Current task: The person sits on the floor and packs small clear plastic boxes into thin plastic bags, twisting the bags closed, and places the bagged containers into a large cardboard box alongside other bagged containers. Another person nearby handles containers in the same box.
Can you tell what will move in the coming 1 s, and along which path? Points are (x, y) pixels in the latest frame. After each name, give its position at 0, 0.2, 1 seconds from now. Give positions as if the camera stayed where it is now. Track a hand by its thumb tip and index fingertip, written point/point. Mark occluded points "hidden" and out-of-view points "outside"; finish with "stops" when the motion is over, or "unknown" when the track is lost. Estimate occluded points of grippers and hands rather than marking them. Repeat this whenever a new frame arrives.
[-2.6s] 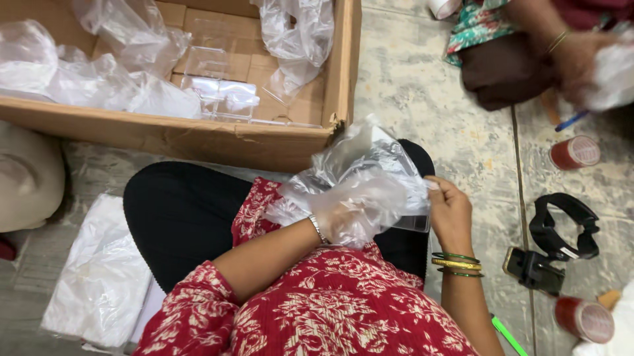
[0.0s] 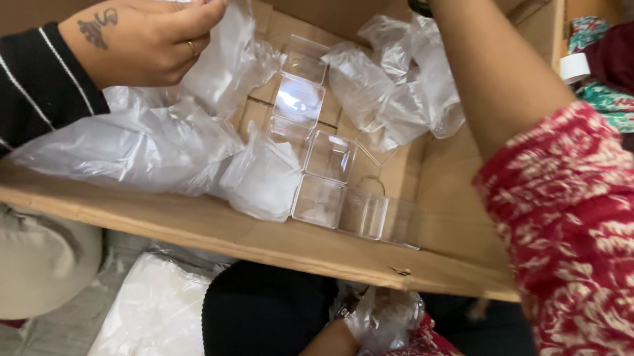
thin clear plastic bag: (381, 318) (375, 315) (365, 301)
clear plastic box: (305, 59) (305, 59) (345, 55)
left hand: outside outside (362, 206)/(380, 182)
right hand: (347, 40)/(365, 7) (317, 46)/(336, 11) (378, 60)/(390, 24)

